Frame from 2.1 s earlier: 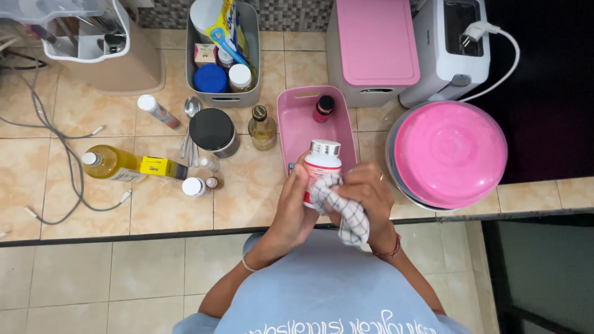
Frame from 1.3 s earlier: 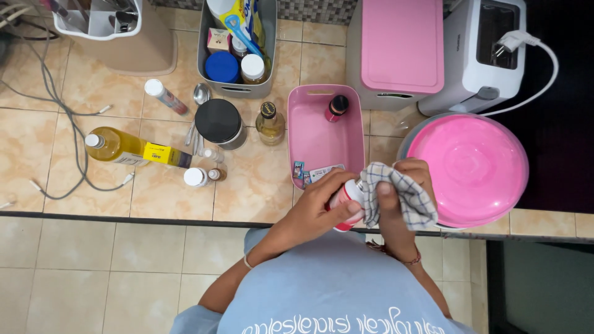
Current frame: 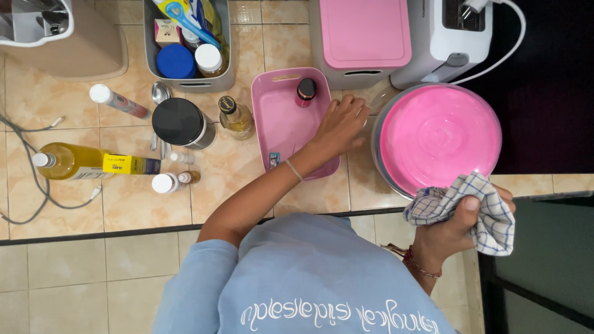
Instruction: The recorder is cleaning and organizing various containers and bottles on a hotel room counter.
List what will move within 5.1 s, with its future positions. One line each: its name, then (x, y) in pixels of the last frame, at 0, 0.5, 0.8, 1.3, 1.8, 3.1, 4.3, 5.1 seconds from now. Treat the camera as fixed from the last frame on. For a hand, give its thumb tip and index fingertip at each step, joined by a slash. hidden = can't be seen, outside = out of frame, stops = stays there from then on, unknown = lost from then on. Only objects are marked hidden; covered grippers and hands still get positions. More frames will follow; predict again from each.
small pink bottle with black cap: (305, 93) (305, 93) (315, 96) (309, 160) (301, 183) (365, 182) (355, 177) (355, 177)
white checkered cloth: (464, 210) (451, 198) (436, 187) (344, 161) (331, 197) (449, 237) (447, 229) (352, 201)
left hand: (353, 139)/(362, 114) (323, 109)/(298, 83) (319, 94)/(301, 76) (300, 136)/(315, 118) (308, 181)/(321, 149) (362, 195)/(374, 175) (295, 158)/(296, 150) (288, 170)/(287, 164)
right hand: (469, 196)/(471, 201) (454, 186)/(462, 183) (435, 176)/(436, 175) (317, 150)/(335, 144) (317, 174)/(333, 169) (436, 217)/(449, 223) (432, 210)/(443, 214) (344, 191)/(355, 187)

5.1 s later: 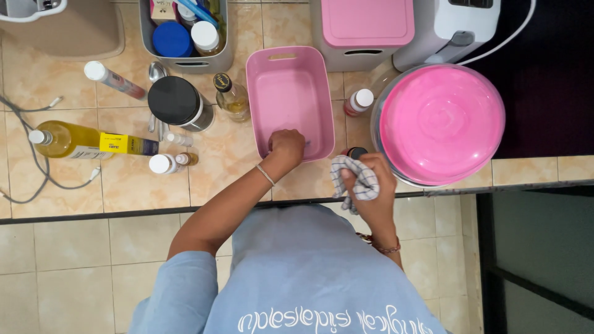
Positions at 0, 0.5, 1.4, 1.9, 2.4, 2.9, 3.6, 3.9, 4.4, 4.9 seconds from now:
white checkered cloth: (354, 180) (311, 180) (313, 179) (315, 183) (319, 198) (379, 248) outside outside outside outside
open pink plastic basket: (290, 105) (290, 105) (291, 112) (294, 113) (294, 107) (318, 118) (145, 298) (106, 316) outside outside
silver pill blister pack: hidden hidden (244, 170) (250, 146) (243, 147) stops
left hand: (290, 153)/(289, 147) (289, 158)/(286, 150) (235, 185)/(228, 177) (250, 164)/(229, 137) (255, 176)/(237, 156) (246, 171)/(253, 155) outside/(148, 299) outside outside outside
right hand: (345, 169)/(357, 165) (311, 185)/(312, 161) (306, 181)/(311, 164) (312, 184)/(311, 171) (305, 185)/(313, 180) (346, 222)/(362, 215) outside outside outside outside

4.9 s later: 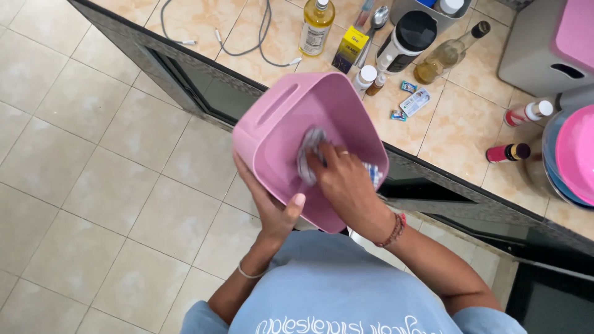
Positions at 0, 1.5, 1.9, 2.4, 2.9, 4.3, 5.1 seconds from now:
white checkered cloth: (314, 155) (391, 220) (369, 216) (387, 180) (334, 106) (321, 173) (314, 199)
open pink plastic basket: (309, 151) (348, 166) (331, 138) (257, 131) (309, 133) (308, 176) (316, 130)
left hand: (302, 194)/(234, 151) (326, 214)/(281, 172) (276, 190)/(253, 143) (227, 135)/(241, 136) (294, 145)/(296, 153) (251, 172)/(258, 178) (244, 122)/(268, 119)
right hand: (323, 174)/(311, 154) (434, 188)/(367, 162) (384, 180)/(361, 161) (391, 183)/(397, 160) (330, 128)/(327, 96) (327, 182)/(316, 154) (314, 215)/(296, 214)

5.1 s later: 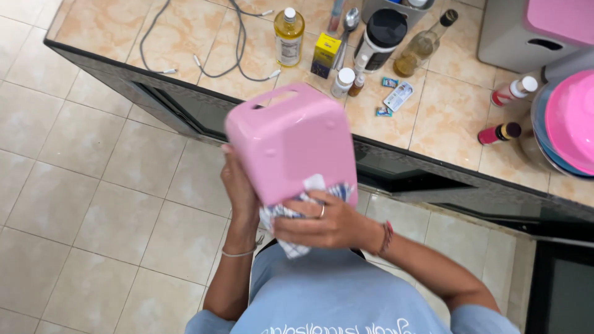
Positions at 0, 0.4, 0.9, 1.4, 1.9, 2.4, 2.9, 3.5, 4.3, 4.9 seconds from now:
white checkered cloth: (295, 215) (292, 213) (310, 191) (311, 146) (351, 147) (297, 139) (331, 173) (388, 156) (494, 157) (539, 97)
open pink plastic basket: (292, 148) (286, 153) (262, 158) (262, 167) (257, 159) (286, 162) (316, 158) (358, 178) (465, 148) (489, 139)
left hand: (222, 153)/(246, 146) (224, 154)/(250, 145) (230, 153)/(249, 143) (229, 153)/(242, 138) (226, 164)/(239, 149) (278, 164)/(284, 165) (305, 157)/(308, 164) (355, 182)/(327, 195) (456, 144)/(429, 157) (464, 135)/(431, 146)
right hand: (298, 231)/(279, 233) (297, 227)/(273, 223) (305, 215)/(299, 195) (312, 168)/(300, 139) (338, 143)/(349, 129) (289, 156)/(283, 125) (316, 182)/(317, 153) (370, 159)/(378, 150) (479, 163)/(494, 140) (524, 90)/(526, 91)

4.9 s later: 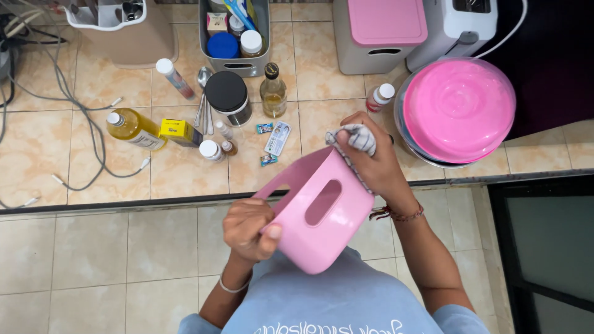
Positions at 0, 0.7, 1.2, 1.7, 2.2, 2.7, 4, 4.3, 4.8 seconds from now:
white checkered cloth: (354, 141) (387, 180) (346, 225) (393, 217) (331, 226) hidden (345, 222) (377, 170) (305, 56)
open pink plastic basket: (314, 209) (286, 176) (310, 173) (276, 159) (249, 158) (359, 253) (320, 161) (309, 156) (310, 165)
left hand: (283, 222)/(265, 233) (191, 145)/(222, 146) (217, 150)/(244, 151) (170, 149)/(201, 118) (202, 187)/(156, 173) (261, 279)/(263, 265) (308, 199)/(288, 195) (300, 200)/(276, 199) (296, 204)/(279, 204)
right hand: (338, 139)/(343, 136) (393, 173)/(381, 166) (336, 224)/(333, 213) (370, 223)/(384, 207) (355, 179)/(328, 172) (410, 221)/(388, 209) (333, 215)/(349, 208) (376, 173)/(388, 153) (297, 76)/(294, 57)

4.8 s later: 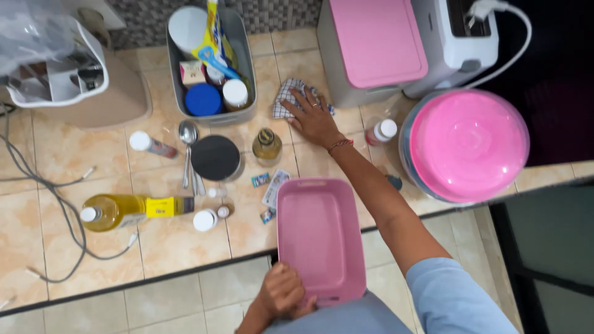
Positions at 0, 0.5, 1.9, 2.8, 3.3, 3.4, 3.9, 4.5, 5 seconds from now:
white checkered cloth: (295, 98) (290, 41) (310, 140) (370, 276) (313, 115) (323, 143) (393, 290) (360, 245) (349, 215)
open pink plastic basket: (320, 241) (328, 230) (307, 271) (309, 262) (301, 258) (306, 251) (356, 222) (332, 184) (322, 152)
left hand: (312, 293)/(294, 297) (311, 288)/(305, 287) (278, 325)/outside (281, 314)/(273, 328) (276, 311)/(268, 325) (278, 306)/(270, 318) (345, 270)/(327, 282) (324, 227)/(313, 238) (317, 218)/(312, 210)
right hand: (289, 121)/(283, 101) (281, 47)/(280, 29) (310, 156)/(294, 146) (383, 274)/(361, 266) (309, 133)/(302, 116) (312, 166)/(313, 144) (400, 273)/(406, 265) (349, 243)/(364, 226) (344, 210)/(355, 191)

